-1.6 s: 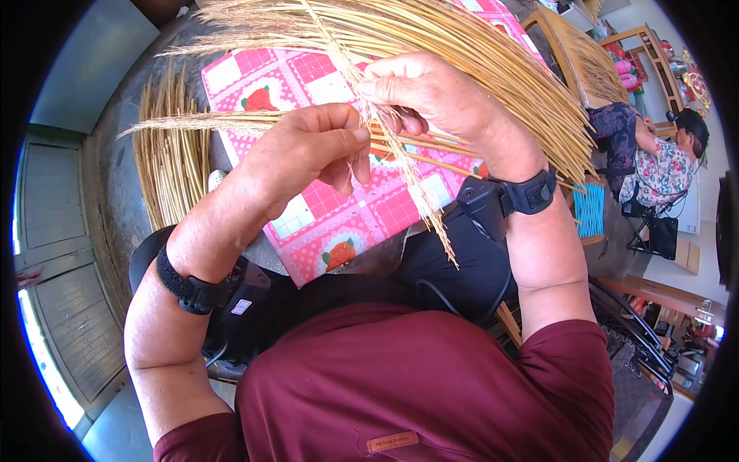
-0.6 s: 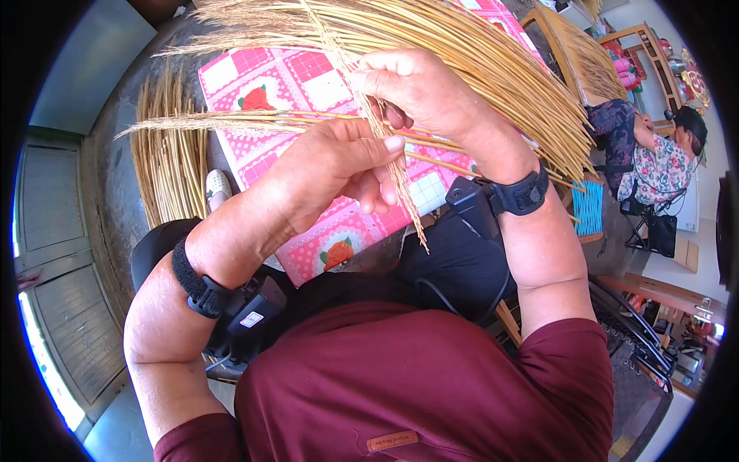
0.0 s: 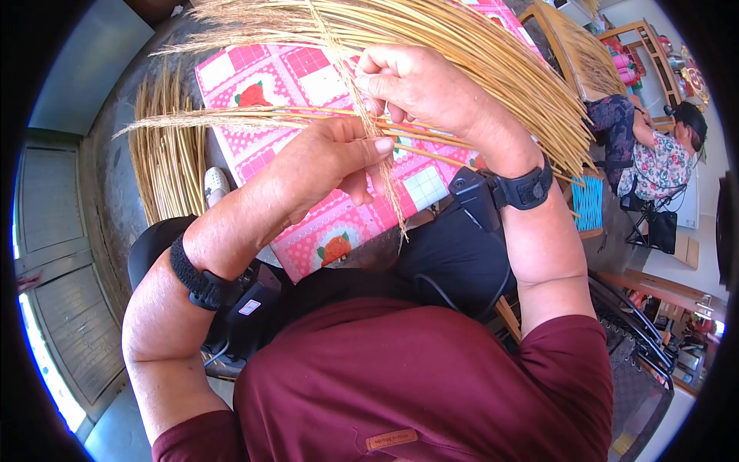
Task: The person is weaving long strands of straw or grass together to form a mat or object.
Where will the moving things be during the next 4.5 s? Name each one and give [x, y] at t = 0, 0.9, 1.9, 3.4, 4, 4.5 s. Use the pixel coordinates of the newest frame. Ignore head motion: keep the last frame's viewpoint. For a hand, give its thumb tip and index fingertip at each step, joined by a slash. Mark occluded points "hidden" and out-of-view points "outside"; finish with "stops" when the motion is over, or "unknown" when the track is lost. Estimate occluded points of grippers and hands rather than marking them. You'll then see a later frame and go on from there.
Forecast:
dried reed stalk with feathery plume: [351, 88] [347, 93] [351, 104] [325, 73] [332, 79] [323, 94]
left hand: [392, 139]/[387, 161] [373, 120]/[379, 145] [373, 128]/[368, 153] [350, 99]/[343, 130] [344, 96]/[342, 128] [339, 152]/[339, 142]
right hand: [355, 76]/[368, 96] [362, 146]/[376, 152] [373, 155]/[378, 144] [357, 141]/[374, 152] [369, 132]/[385, 143] [363, 147]/[368, 146]

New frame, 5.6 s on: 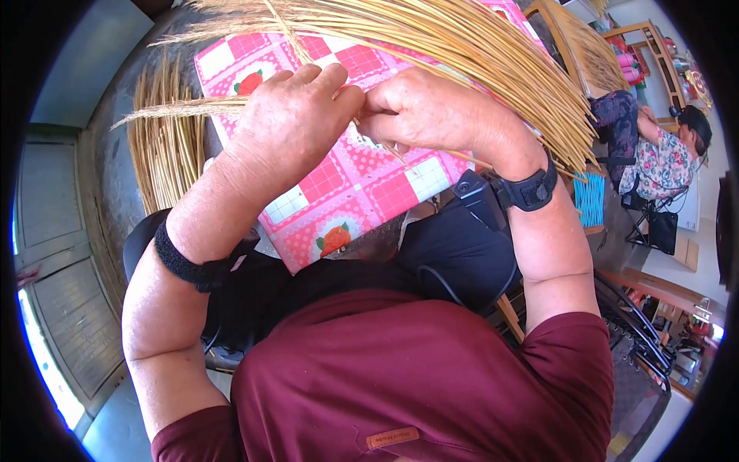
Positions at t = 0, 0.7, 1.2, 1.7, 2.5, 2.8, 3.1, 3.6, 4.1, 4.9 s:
dried reed stalk with feathery plume: [304, 58] [286, 35] [263, 7] hidden hidden outside outside outside outside outside
left hand: [327, 113]/[340, 97] outside [278, 6]/outside unknown
right hand: [362, 124]/[372, 127] [364, 119]/[374, 120] [366, 101]/[359, 67] [371, 92]/[362, 42] unknown

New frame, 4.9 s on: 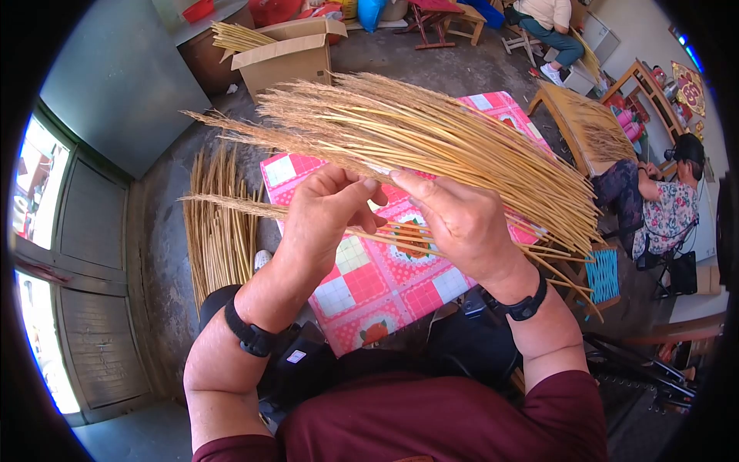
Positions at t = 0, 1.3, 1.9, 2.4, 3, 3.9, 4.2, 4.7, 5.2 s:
dried reed stalk with feathery plume: [379, 176] [394, 175] [388, 184] [392, 191] [410, 192] [404, 197] [403, 197] [405, 199] [410, 203]
left hand: [371, 181]/[374, 185] [384, 185]/[384, 186] [378, 189]/[377, 193] [381, 194]/[380, 192] [392, 197]/[395, 196] [385, 190]/[388, 190] [379, 186]/[386, 189] [384, 187]/[387, 200] [396, 201]/[397, 214]
right hand: [426, 201]/[405, 179] [432, 202]/[418, 178] [422, 207]/[412, 185] [422, 212]/[410, 190] [438, 214]/[425, 195] [427, 218]/[416, 200] [423, 214]/[417, 196] [430, 217]/[424, 203] [441, 220]/[430, 205]

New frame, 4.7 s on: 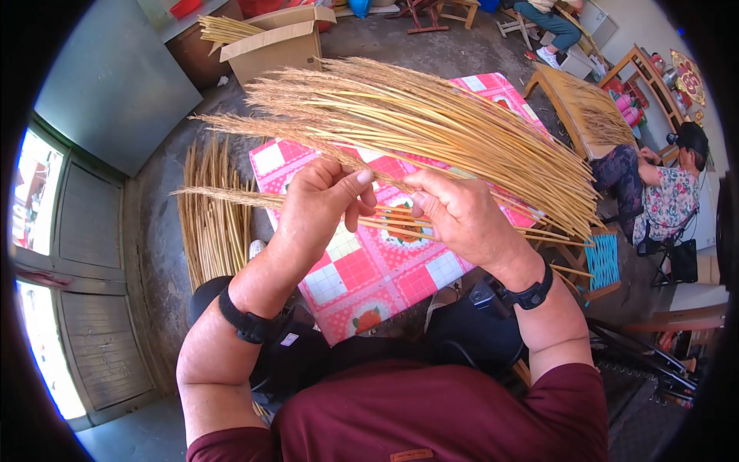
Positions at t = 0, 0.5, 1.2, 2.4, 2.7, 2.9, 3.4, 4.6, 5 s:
dried reed stalk with feathery plume: [388, 180] [395, 185] [403, 188] [381, 172] [381, 166] [378, 164] [380, 158] [409, 181] [412, 191]
left hand: [366, 169]/[370, 183] [380, 183]/[382, 197] [392, 188]/[393, 191] [373, 167]/[377, 178] [358, 150]/[369, 167] [357, 153]/[367, 170] [354, 148]/[361, 160] [390, 175]/[393, 179] [395, 178]/[400, 180]
right hand: [416, 199]/[409, 185] [429, 202]/[416, 186] [437, 212]/[423, 190] [428, 196]/[417, 180] [435, 191]/[423, 171] [439, 189]/[427, 169] [439, 193]/[431, 178] [432, 200]/[426, 188] [431, 213]/[427, 202]

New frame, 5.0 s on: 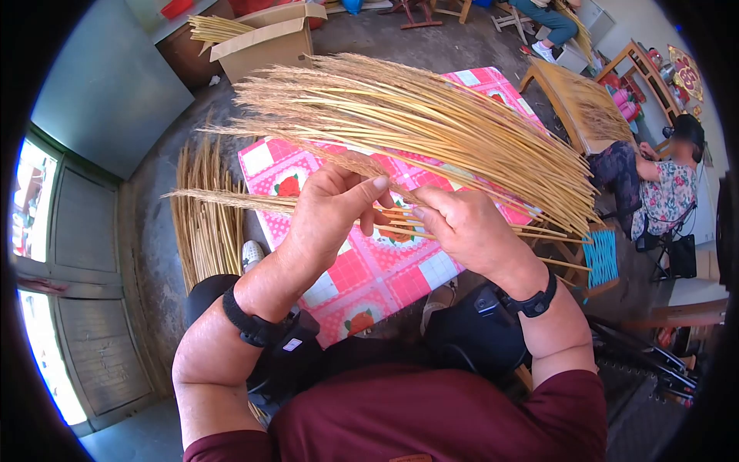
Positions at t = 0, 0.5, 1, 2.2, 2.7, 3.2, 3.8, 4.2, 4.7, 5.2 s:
dried reed stalk with feathery plume: [400, 191] [383, 188] [365, 186] [382, 196] [386, 197] [382, 207] [377, 209] [375, 210] stops
left hand: [381, 178]/[386, 180] [348, 167]/[360, 173] [354, 186]/[365, 192] [371, 201]/[373, 202] [379, 206]/[384, 201] [400, 216]/[405, 208] [400, 219]/[404, 222] [392, 211]/[398, 217] [388, 212]/[395, 226] [390, 215]/[397, 220]
right hand: [421, 214]/[416, 202] [399, 208]/[398, 197] [370, 197]/[370, 202] [387, 187]/[390, 196] [393, 192]/[396, 187] [384, 198]/[384, 191] [381, 200]/[386, 194] [389, 198]/[397, 194] [390, 189]/[399, 189] [384, 201]/[391, 194]

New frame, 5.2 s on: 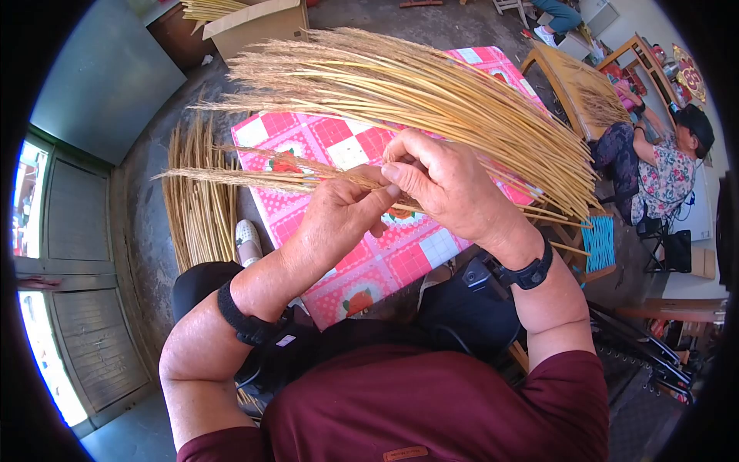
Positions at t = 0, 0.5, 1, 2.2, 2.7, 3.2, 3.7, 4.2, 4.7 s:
dried reed stalk with feathery plume: [379, 187] [383, 191] [389, 194] [407, 206] [400, 175] [388, 171] [378, 176] [384, 172] [380, 190]
left hand: [396, 186]/[401, 193] [406, 191]/[408, 203] [406, 202]/[410, 206] [411, 227]/[414, 222] [400, 195]/[395, 202] [372, 159]/[374, 176] [337, 152]/[346, 160] [342, 152]/[351, 157] [348, 160]/[356, 178]
right hand: [389, 171]/[397, 165] [393, 192]/[405, 183] [398, 195]/[405, 185] [411, 220]/[422, 206] [406, 187]/[412, 182] [402, 185]/[396, 182] [389, 189]/[387, 189] [393, 183]/[383, 181] [387, 202]/[394, 202]

